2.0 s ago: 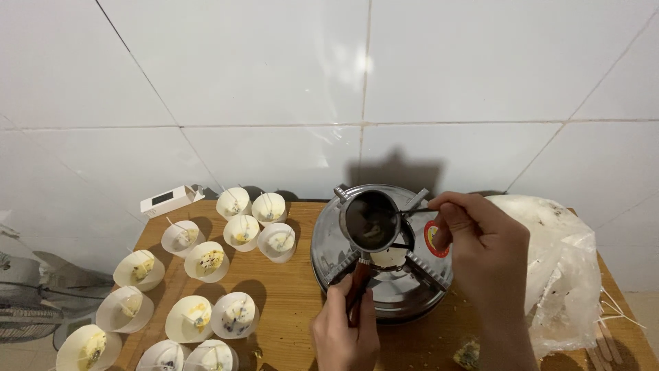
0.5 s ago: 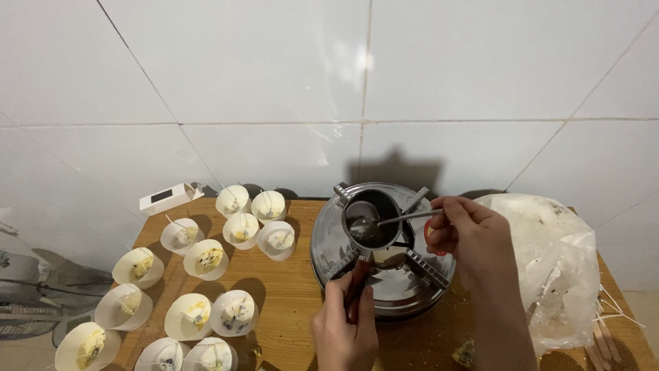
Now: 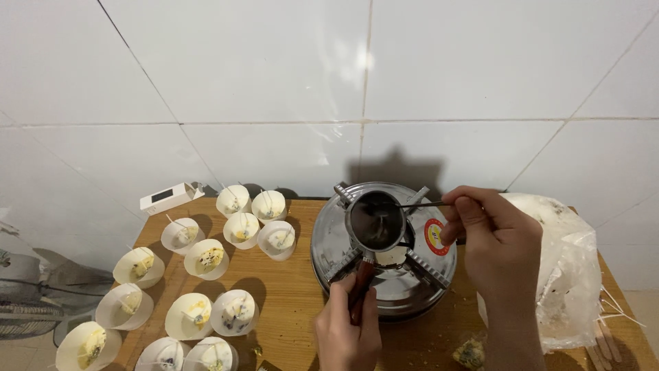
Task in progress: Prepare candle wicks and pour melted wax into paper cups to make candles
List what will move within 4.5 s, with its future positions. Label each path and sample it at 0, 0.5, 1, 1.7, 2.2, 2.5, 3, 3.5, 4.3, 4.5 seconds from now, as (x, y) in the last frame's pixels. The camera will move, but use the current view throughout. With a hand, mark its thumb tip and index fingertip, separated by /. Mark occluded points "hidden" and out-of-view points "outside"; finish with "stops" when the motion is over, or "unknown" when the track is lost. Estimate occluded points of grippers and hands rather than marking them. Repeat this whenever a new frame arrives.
small steel melting pot with wooden handle: (374, 233) (372, 231) (371, 231) (375, 233) (375, 234) (376, 233) (380, 236) (378, 234) (376, 234) (360, 226)
metal spoon: (406, 207) (401, 223) (405, 212) (398, 221) (396, 206) (403, 218) (405, 211) (404, 218) (397, 221) (392, 211)
left hand: (370, 291)/(357, 276) (366, 291)/(356, 274) (368, 292)/(355, 277) (368, 290)/(357, 278) (369, 290)/(360, 277) (367, 288)/(360, 280) (369, 290)/(364, 280) (369, 288)/(362, 278) (366, 287)/(360, 282) (354, 282)/(349, 278)
right hand: (462, 197)/(447, 200) (451, 201)/(437, 208) (451, 200)/(435, 207) (424, 205)/(410, 211) (417, 209)/(405, 206) (425, 208)/(416, 215) (427, 210)/(411, 211) (427, 213)/(414, 216) (420, 213)/(406, 214) (424, 215)/(411, 212)

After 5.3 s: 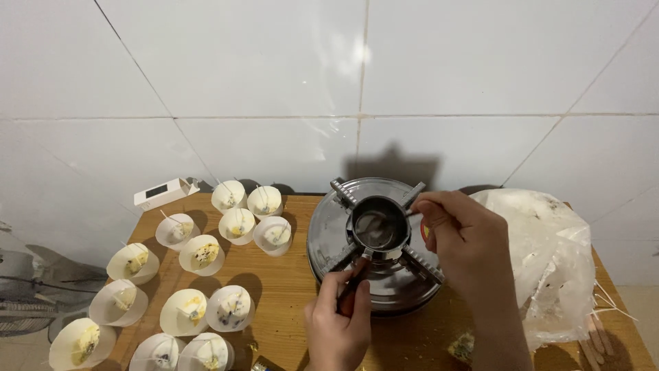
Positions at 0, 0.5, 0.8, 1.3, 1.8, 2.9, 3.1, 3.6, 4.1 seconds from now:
left hand: (364, 284)/(358, 282) (363, 284)/(357, 279) (360, 283)/(357, 274) (364, 286)/(356, 270) (360, 286)/(347, 269) stops
right hand: (423, 204)/(414, 210) (422, 208)/(407, 205) (426, 200)/(415, 210) (436, 198)/(424, 201) (440, 195)/(427, 204) (443, 194)/(429, 204) (455, 185)/(437, 194) (448, 192)/(432, 200) (450, 189)/(435, 199)

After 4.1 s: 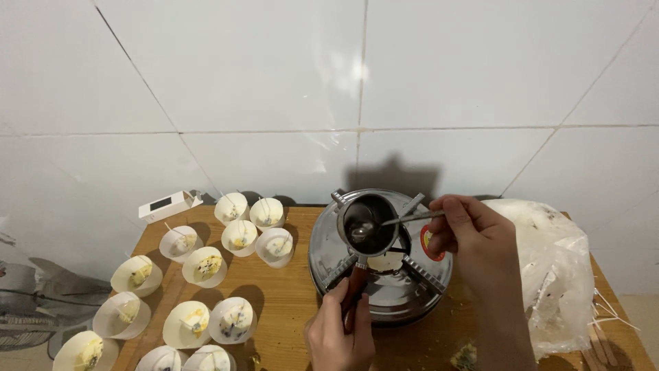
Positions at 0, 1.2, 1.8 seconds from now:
right hand: (449, 200)/(434, 210) (413, 218)/(401, 224) (424, 214)/(414, 217)

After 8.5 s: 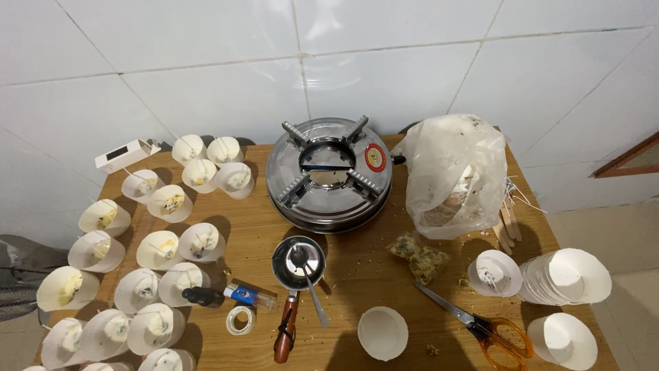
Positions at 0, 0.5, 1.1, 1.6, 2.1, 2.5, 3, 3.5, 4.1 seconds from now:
roll of white double-sided tape: (240, 321) (240, 321) (258, 334) (343, 361) (354, 365) (349, 370) (330, 366) (324, 364) (335, 369)
white candle wick with metal base: hidden hidden hidden (380, 335) (393, 335) (404, 339) (411, 339) (380, 366) (364, 355)

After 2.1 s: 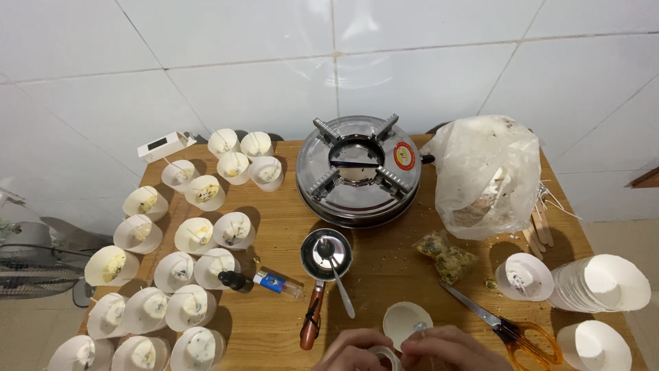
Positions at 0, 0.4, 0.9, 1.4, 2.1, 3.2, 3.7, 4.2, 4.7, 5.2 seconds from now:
roll of white double-sided tape: (382, 360) (377, 364) (356, 360) (350, 358) (362, 362) hidden hidden hidden (359, 357) (364, 364)
white candle wick with metal base: (422, 333) (434, 338) (442, 337) (409, 363) (396, 348) (403, 352) (403, 360) (408, 364) (403, 352) (421, 333)
left hand: (393, 369)/(388, 369) (391, 359)/outside (390, 334)/(382, 340) (380, 343)/(376, 347) (387, 347)/(387, 349) (405, 357)/(394, 368) (396, 359)/(398, 367) (405, 362)/outside (382, 335)/(384, 346) (381, 345)/(391, 342)
right hand: outside/(403, 351) (409, 353)/(414, 337) outside/(412, 332) outside/(416, 358) outside/(398, 349) outside/(404, 357) (406, 360)/(405, 364) (407, 362)/(415, 370) (418, 360)/(422, 360) (389, 346)/(389, 340)

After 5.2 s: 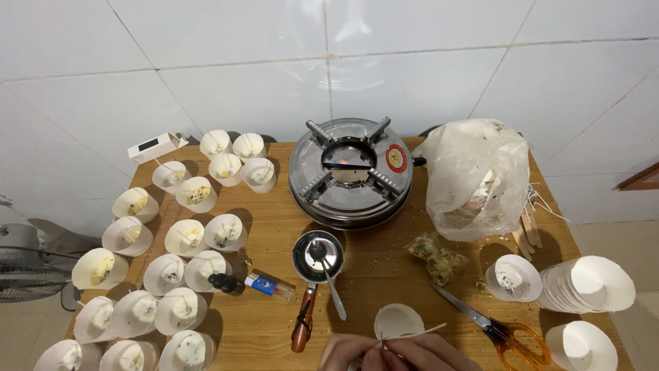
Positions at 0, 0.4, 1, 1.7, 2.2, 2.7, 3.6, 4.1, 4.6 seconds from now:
roll of white double-sided tape: (355, 367) hidden hidden (274, 352) (252, 329) stops
white candle wick with metal base: (412, 335) (405, 331) (406, 328) (408, 327) (407, 328) (402, 335) (408, 360) (403, 369) (420, 360)
left hand: (372, 348)/(382, 344) (380, 354)/(386, 357) (380, 355)/(396, 363) (285, 352)/(281, 345) (278, 317)/(251, 308) (376, 369)/(370, 354) outside outside outside
right hand: (380, 348)/(380, 342) (379, 359)/(385, 353) (393, 358)/(393, 349) (420, 340)/(417, 346) (420, 343)/(417, 346) (412, 361)/(412, 362) unknown

